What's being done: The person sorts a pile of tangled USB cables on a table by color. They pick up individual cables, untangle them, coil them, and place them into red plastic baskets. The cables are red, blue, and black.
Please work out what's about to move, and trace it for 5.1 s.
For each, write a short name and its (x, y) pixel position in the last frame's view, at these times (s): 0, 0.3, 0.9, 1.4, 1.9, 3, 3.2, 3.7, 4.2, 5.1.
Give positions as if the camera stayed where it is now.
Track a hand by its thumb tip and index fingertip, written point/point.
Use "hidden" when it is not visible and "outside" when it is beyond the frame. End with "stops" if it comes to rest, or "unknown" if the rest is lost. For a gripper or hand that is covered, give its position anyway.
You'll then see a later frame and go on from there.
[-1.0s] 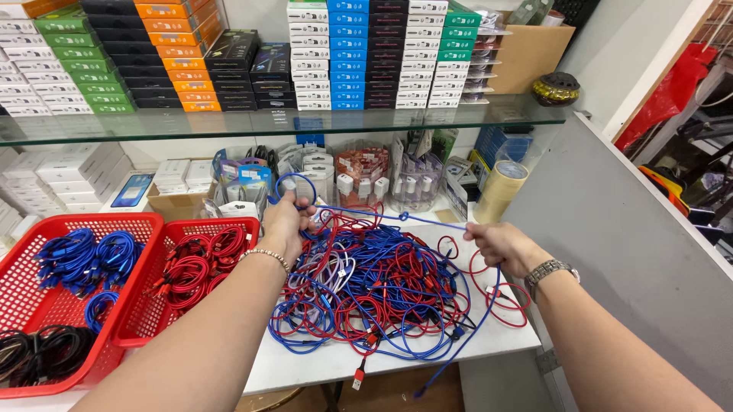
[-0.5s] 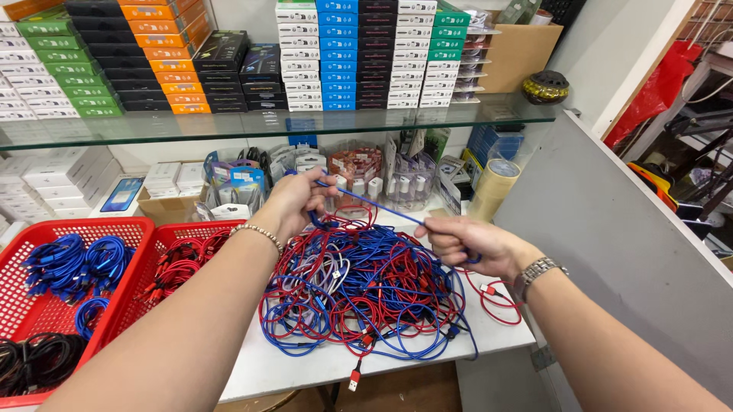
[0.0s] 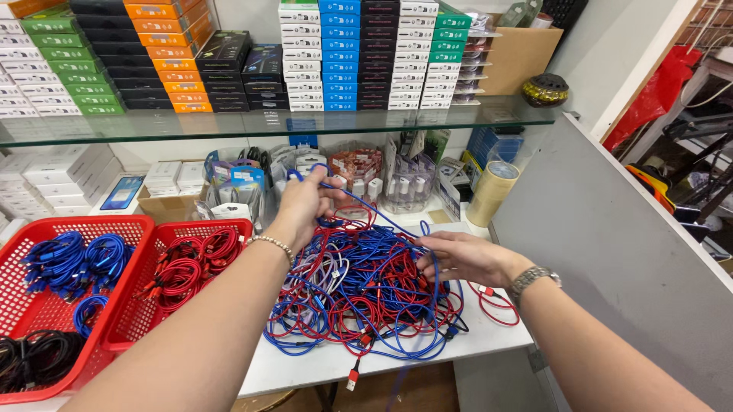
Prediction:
blue USB cable: (369, 207) (376, 213) (382, 215) (401, 178) (378, 162) (389, 201) (405, 195) (378, 175) (411, 186) (402, 166)
left hand: (318, 167)/(334, 183) (312, 170)/(325, 193) (325, 165)/(343, 186) (381, 169)/(372, 196) (352, 164)/(373, 184) (383, 197)/(382, 217) (396, 192)/(399, 217) (393, 162)/(397, 169) (403, 152)/(410, 166) (380, 124)/(395, 136)
right hand: (428, 241)/(426, 254) (465, 222)/(465, 235) (444, 238)/(446, 259) (416, 199)/(413, 214) (424, 190)/(408, 199) (433, 186)/(428, 201) (487, 164)/(482, 171) (385, 242)/(373, 263) (439, 197)/(426, 200) (422, 205)/(420, 215)

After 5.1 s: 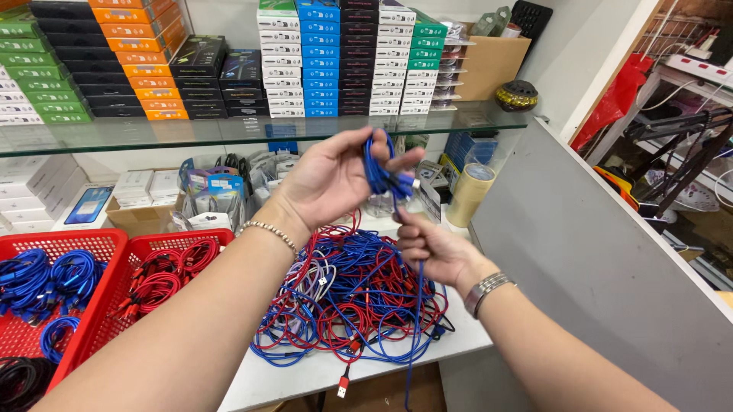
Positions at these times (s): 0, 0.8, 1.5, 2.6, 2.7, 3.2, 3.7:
blue USB cable: (384, 169) (361, 191) (368, 222) (355, 229) (366, 225) (359, 237) (346, 231)
left hand: (361, 129)/(376, 140) (347, 150)/(358, 166) (376, 177)/(376, 212) (362, 197)/(364, 212) (367, 210)/(368, 211) (347, 235)/(340, 228) (347, 230)/(339, 222)
right hand: (404, 208)/(402, 218) (388, 222)/(377, 229) (413, 203)/(406, 214) (371, 208)/(362, 214) (378, 204)/(370, 211) (368, 238)/(375, 227) (351, 234)/(360, 228)

